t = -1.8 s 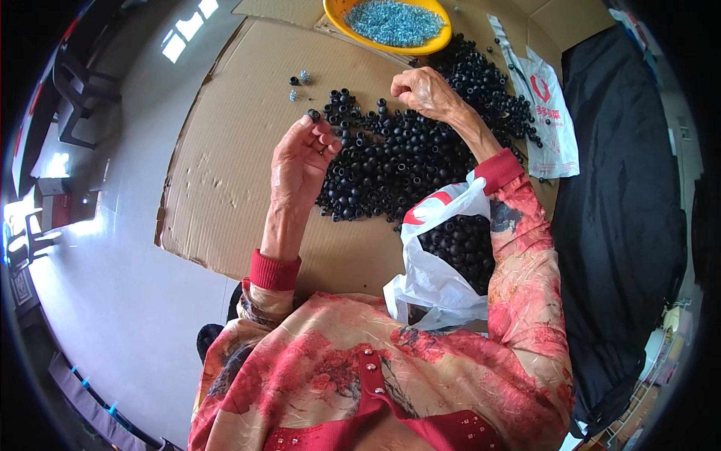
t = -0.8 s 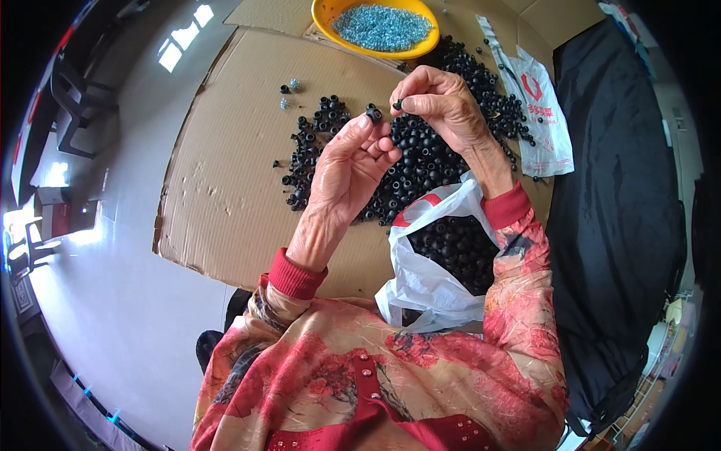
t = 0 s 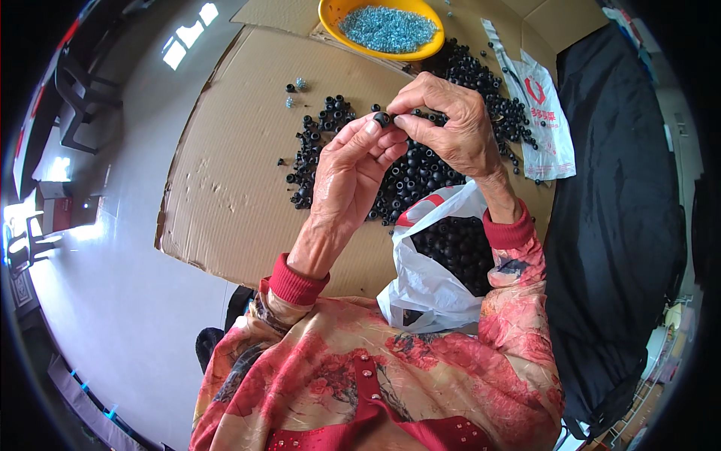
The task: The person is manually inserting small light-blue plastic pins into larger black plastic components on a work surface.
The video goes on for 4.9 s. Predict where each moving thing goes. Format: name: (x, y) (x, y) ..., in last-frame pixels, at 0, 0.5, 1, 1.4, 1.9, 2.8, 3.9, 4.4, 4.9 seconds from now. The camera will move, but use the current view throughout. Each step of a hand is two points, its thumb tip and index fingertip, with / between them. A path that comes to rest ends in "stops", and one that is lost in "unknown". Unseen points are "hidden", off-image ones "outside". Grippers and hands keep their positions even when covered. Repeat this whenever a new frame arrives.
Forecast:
round black plastic component: (381, 118) (379, 117) (381, 118) (385, 120) (389, 118) (387, 123) (394, 130) (391, 126) (399, 128)
left hand: (367, 124)/(384, 119) (366, 123)/(381, 118) (365, 125)/(382, 117) (372, 126)/(382, 119) (377, 122)/(389, 116) (366, 125)/(384, 123) (375, 129)/(394, 128) (371, 127)/(387, 123) (381, 128)/(398, 124)
right hand: (401, 119)/(401, 109) (398, 121)/(403, 109) (402, 116)/(401, 107) (399, 115)/(403, 110) (398, 102)/(401, 103) (398, 115)/(401, 109) (413, 123)/(406, 116) (399, 145)/(405, 120) (410, 138)/(413, 116)

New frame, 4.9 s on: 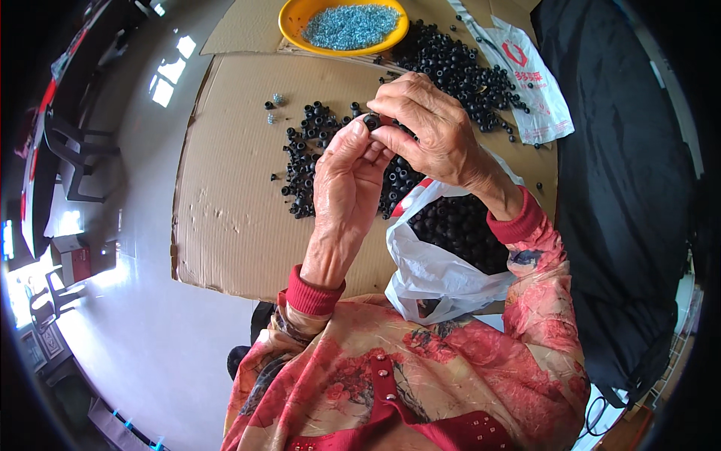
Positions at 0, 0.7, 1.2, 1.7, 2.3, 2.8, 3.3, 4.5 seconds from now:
round black plastic component: (371, 122) (459, 169) hidden hidden hidden hidden hidden hidden
round black plastic component: hidden hidden hidden (358, 98) (349, 116) (349, 121) (282, 129) (328, 129)
left hand: (354, 126)/(370, 118) (307, 129)/(332, 122) (303, 135)/(315, 129) (320, 130)/(332, 124) (334, 122)/(355, 120) (336, 124)/(356, 128) (271, 135)/(285, 130) (321, 135)/(331, 125)
right hand: (384, 129)/(379, 107) (465, 177)/(464, 158) (389, 99)/(377, 98) (364, 104)/(358, 98) (355, 120)/(348, 109) (357, 125)/(353, 111) (351, 105)/(348, 101) (336, 123)/(340, 119)

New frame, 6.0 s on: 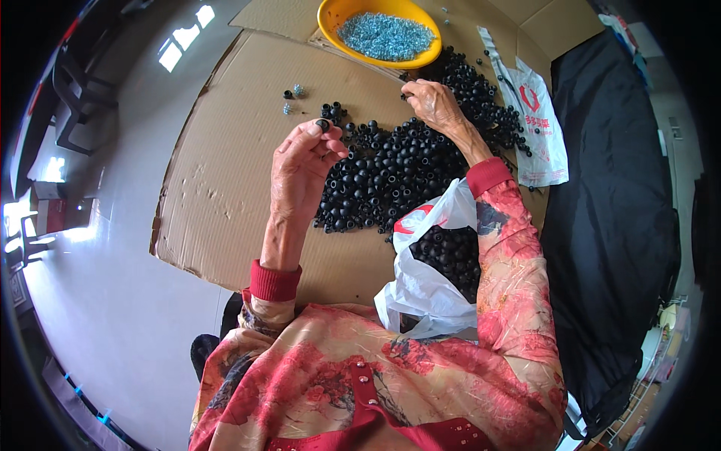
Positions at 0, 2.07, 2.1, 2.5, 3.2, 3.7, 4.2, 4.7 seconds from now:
round black plastic component: (323, 125) (363, 131) (364, 130) (369, 133) (380, 142) (371, 137) stops
small black plastic insert: (404, 96) (373, 125) (372, 125) (376, 127) hidden hidden hidden hidden
left hand: (309, 128)/(325, 128) (351, 138)/(366, 128) (352, 138)/(366, 128) (360, 140)/(369, 130) (360, 142)/(376, 142) (354, 141)/(365, 141) (352, 141)/(366, 138) (354, 140)/(370, 134)
right hand: (411, 95)/(408, 92) (382, 130)/(382, 119) (382, 131)/(383, 120) (388, 129)/(390, 120) (397, 135)/(395, 122) (384, 128)/(380, 122) (380, 131)/(381, 125) (383, 149)/(383, 128)

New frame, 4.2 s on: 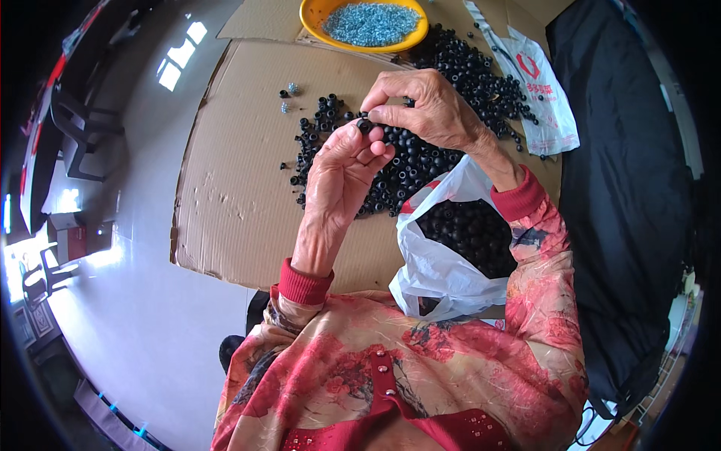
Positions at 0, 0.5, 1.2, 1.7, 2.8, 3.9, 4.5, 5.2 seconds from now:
round black plastic component: (364, 125) (366, 125) (378, 133) (463, 163) hidden hidden hidden hidden
left hand: (347, 129)/(362, 124) (350, 128)/(365, 120) (361, 133)/(375, 123) (336, 122)/(352, 119) (343, 116)/(356, 113) (316, 40)/(318, 34) (318, 49)/(318, 43) (315, 51)/(318, 44)
right hand: (372, 115)/(374, 110) (380, 133)/(375, 112) (388, 141)/(387, 126) (471, 170)/(475, 152) (390, 36)/(386, 32) (422, 41)/(418, 39) (427, 54)/(423, 52) (427, 55)/(423, 52)

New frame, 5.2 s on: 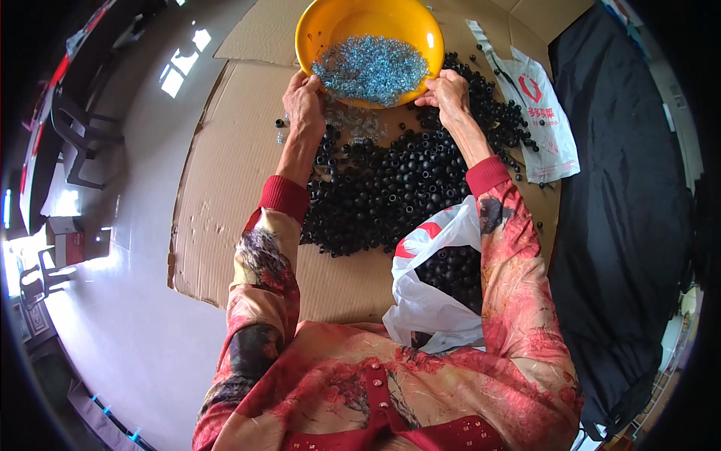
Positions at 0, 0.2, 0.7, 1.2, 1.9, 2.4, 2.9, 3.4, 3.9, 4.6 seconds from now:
left hand: (314, 75)/(317, 67) (311, 74)/(315, 67) (317, 61)/(322, 58) (370, 132)/(364, 113) (335, 150)/(328, 134) (268, 136)/(266, 129) (270, 138)/(264, 127) (272, 145)/(265, 133) (305, 177)/(299, 165) (374, 172)/(367, 147)
right hand: (429, 80)/(425, 77) (430, 75)/(425, 73) (426, 63)/(421, 63) (396, 97)/(391, 97) (363, 106)/(362, 102) (297, 98)/(291, 97) (302, 97)/(297, 97) (289, 102)/(290, 101) (389, 125)/(392, 120) (393, 129)/(380, 122)

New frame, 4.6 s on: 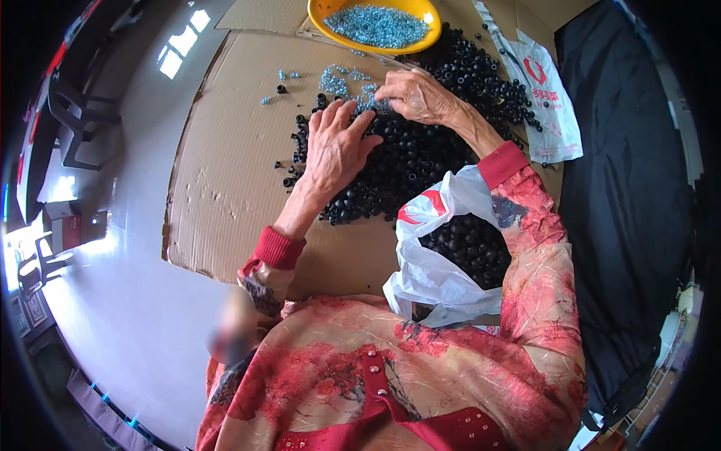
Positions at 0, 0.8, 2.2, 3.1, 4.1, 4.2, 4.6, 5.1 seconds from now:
left hand: (377, 139)/(370, 114) (377, 129)/(368, 105) (333, 121)/(326, 112) (343, 115)/(340, 109) (333, 141)/(339, 135) (339, 143)/(345, 137) (340, 147)/(348, 142) (332, 141)/(347, 126)
right hand: (398, 99)/(384, 91) (401, 101)/(393, 98) (374, 102)/(371, 99) (420, 81)/(415, 73) (342, 106)/(356, 71) (343, 97)/(358, 64) (364, 99)/(383, 87) (385, 100)/(390, 92)

